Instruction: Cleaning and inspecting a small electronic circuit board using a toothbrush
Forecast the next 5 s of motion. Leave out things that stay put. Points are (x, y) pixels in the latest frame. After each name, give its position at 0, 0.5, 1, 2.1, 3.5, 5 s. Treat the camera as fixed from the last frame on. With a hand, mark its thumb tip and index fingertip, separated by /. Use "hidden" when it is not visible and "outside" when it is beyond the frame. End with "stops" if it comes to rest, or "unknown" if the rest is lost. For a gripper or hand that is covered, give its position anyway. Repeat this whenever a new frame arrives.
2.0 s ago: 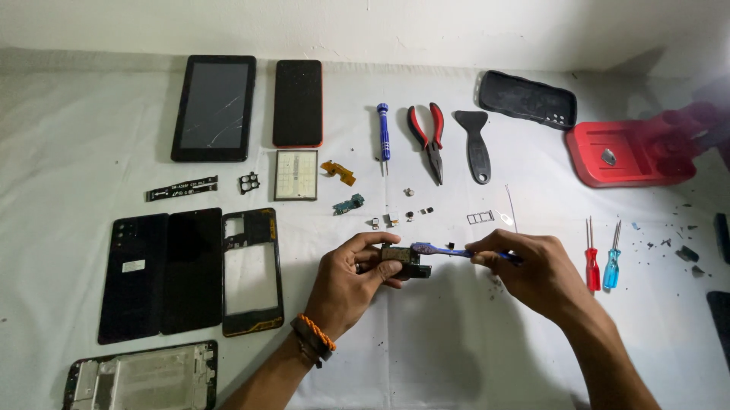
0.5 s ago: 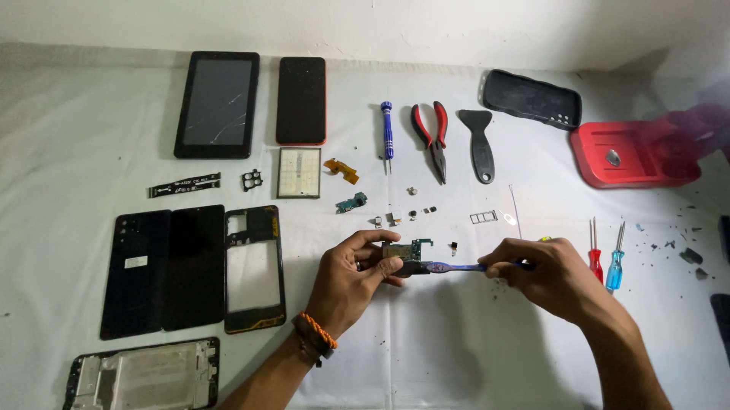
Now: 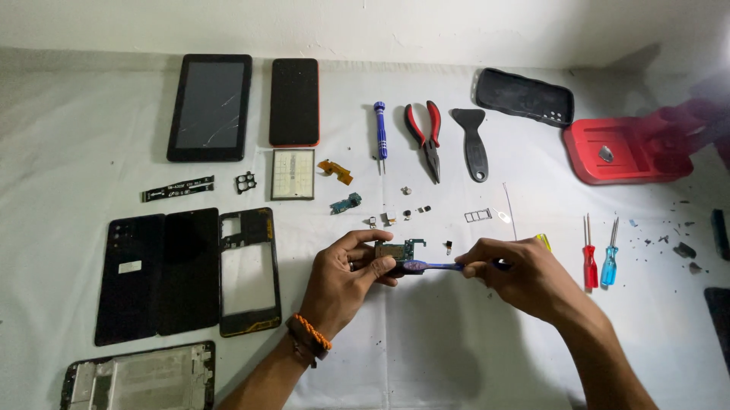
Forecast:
blue toothbrush: (462, 266) (474, 263) (471, 262) (466, 256) (436, 259) (461, 253)
right hand: (473, 268)/(466, 275) (487, 265)/(480, 270) (484, 268)/(478, 271) (474, 259)/(471, 265) (446, 263)/(444, 263) (469, 258)/(468, 259)

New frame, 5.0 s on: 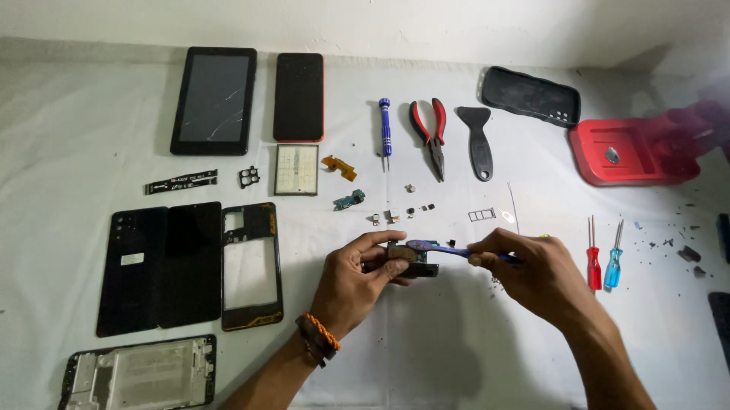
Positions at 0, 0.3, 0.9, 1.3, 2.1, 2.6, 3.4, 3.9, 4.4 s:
blue toothbrush: (468, 253) (454, 269) (473, 260) (476, 265) (504, 250) (488, 248) (486, 267) (453, 276) (464, 270)
left hand: (408, 266)/(408, 238) (394, 254)/(408, 237) (394, 255)/(411, 244) (393, 256)/(409, 244) (390, 251)/(404, 233) (402, 258)/(406, 242) (414, 278)/(415, 263) (414, 275)/(419, 269) (414, 274)/(412, 261)
right hand: (475, 257)/(474, 259) (460, 272)/(458, 272) (481, 264)/(476, 266) (488, 269)/(484, 271) (512, 260)/(510, 260) (487, 266)/(497, 256) (479, 274)/(473, 266) (447, 288)/(430, 259) (460, 278)/(441, 256)

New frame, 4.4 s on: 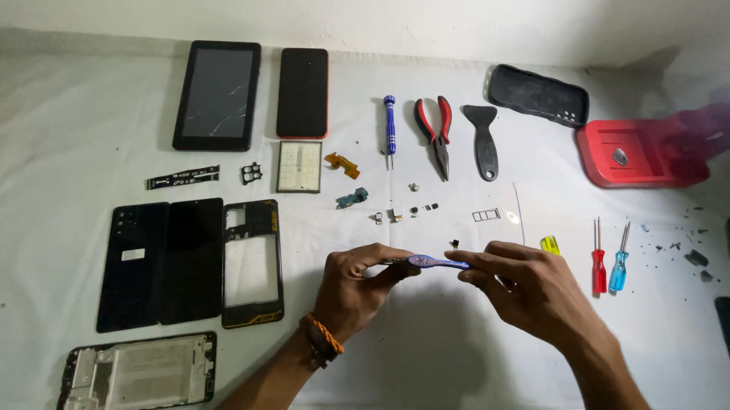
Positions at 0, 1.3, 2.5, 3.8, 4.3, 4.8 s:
blue toothbrush: (468, 266) (483, 256) (466, 237) (465, 261) (521, 226) (577, 209)
left hand: (417, 270)/(416, 258) (418, 273)/(416, 259) (426, 291)/(434, 249) (422, 283)/(425, 243) (415, 276)/(418, 247) (412, 265)/(418, 251)
right hand: (464, 275)/(445, 252) (480, 264)/(463, 241) (454, 257)/(449, 265) (468, 270)/(465, 265) (525, 240)/(524, 233) (572, 216)/(579, 204)

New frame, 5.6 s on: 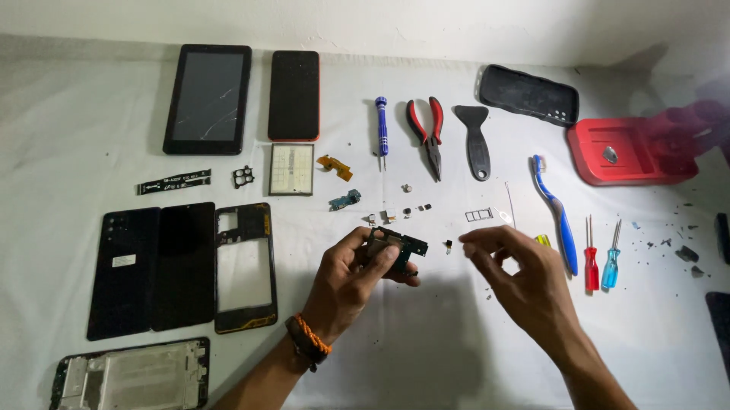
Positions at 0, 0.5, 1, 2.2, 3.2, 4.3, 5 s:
green circuit board: (395, 249) (411, 271) (425, 258) (428, 263) (394, 250) (404, 258) (402, 251)
left hand: (396, 250)/(389, 258) (415, 271)/(402, 285) (426, 289)/(419, 252) (410, 283)/(416, 233) (386, 257)/(390, 213) (404, 267)/(390, 237) (399, 267)/(401, 262)
right hand: (469, 249)/(463, 245) (433, 279)/(424, 261) (443, 264)/(445, 264) (443, 265)/(442, 274) (502, 236)/(500, 231) (455, 249)/(452, 242) (463, 251)/(460, 248)

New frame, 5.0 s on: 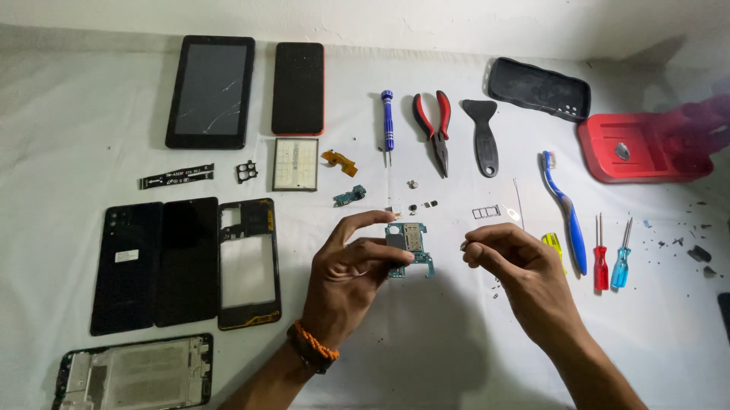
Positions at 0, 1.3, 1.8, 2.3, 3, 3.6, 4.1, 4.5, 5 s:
green circuit board: (408, 248) (411, 257) (407, 255) (406, 254) (407, 253) (416, 246) (417, 243) (425, 259) (422, 261)
small camera module with connector tab: (463, 246) (446, 258) (457, 253) (453, 255) (453, 255) (463, 249) (451, 259) (440, 262) (438, 264)
left hand: (405, 265)/(407, 260) (405, 256)/(407, 231) (402, 257)/(403, 227) (401, 256)/(403, 227) (393, 255)/(401, 224) (414, 266)/(415, 261) (422, 271)/(418, 260) (421, 274)/(418, 255) (422, 276)/(409, 244)
right hand: (470, 248)/(467, 245) (451, 260)/(449, 256) (460, 252)/(457, 248) (460, 256)/(455, 251) (459, 255)/(453, 249) (469, 250)/(463, 245) (458, 263)/(453, 256) (443, 269)/(442, 265) (439, 270)/(442, 268)

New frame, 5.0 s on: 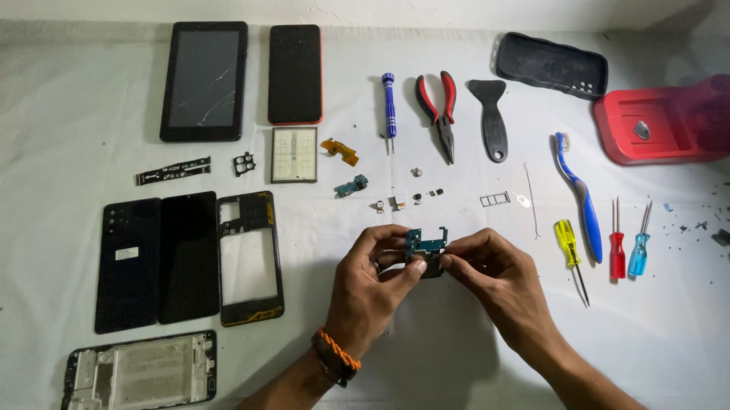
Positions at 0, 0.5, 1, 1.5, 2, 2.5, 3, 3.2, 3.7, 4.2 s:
green circuit board: (425, 252) (422, 252) (420, 253) (416, 257) (417, 256) (416, 255) (394, 241) (388, 236) (398, 239) (407, 245)
small camera module with connector tab: (441, 255) (438, 257) (436, 258) (431, 263) (432, 264) (435, 262) (411, 250) (406, 245) (412, 252) (420, 263)
tiny black square camera module: (439, 191) (439, 191) (439, 191) (439, 191) (439, 191) (439, 191) (439, 191) (439, 191) (437, 195) (444, 238)
left hand: (425, 268)/(412, 234) (425, 266)/(413, 233) (427, 264)/(415, 233) (425, 263)/(412, 240) (425, 265)/(411, 239) (425, 262)/(413, 239) (401, 248)/(398, 205) (393, 243)/(383, 200) (395, 245)/(396, 201) (402, 250)/(406, 214)
right hand: (443, 261)/(447, 258) (443, 263)/(444, 259) (441, 266)/(441, 259) (436, 269)/(438, 266) (439, 269)/(437, 265) (442, 262)/(440, 261) (482, 229)/(481, 226) (480, 221)/(478, 213) (443, 202)/(444, 189) (455, 247)/(449, 231)

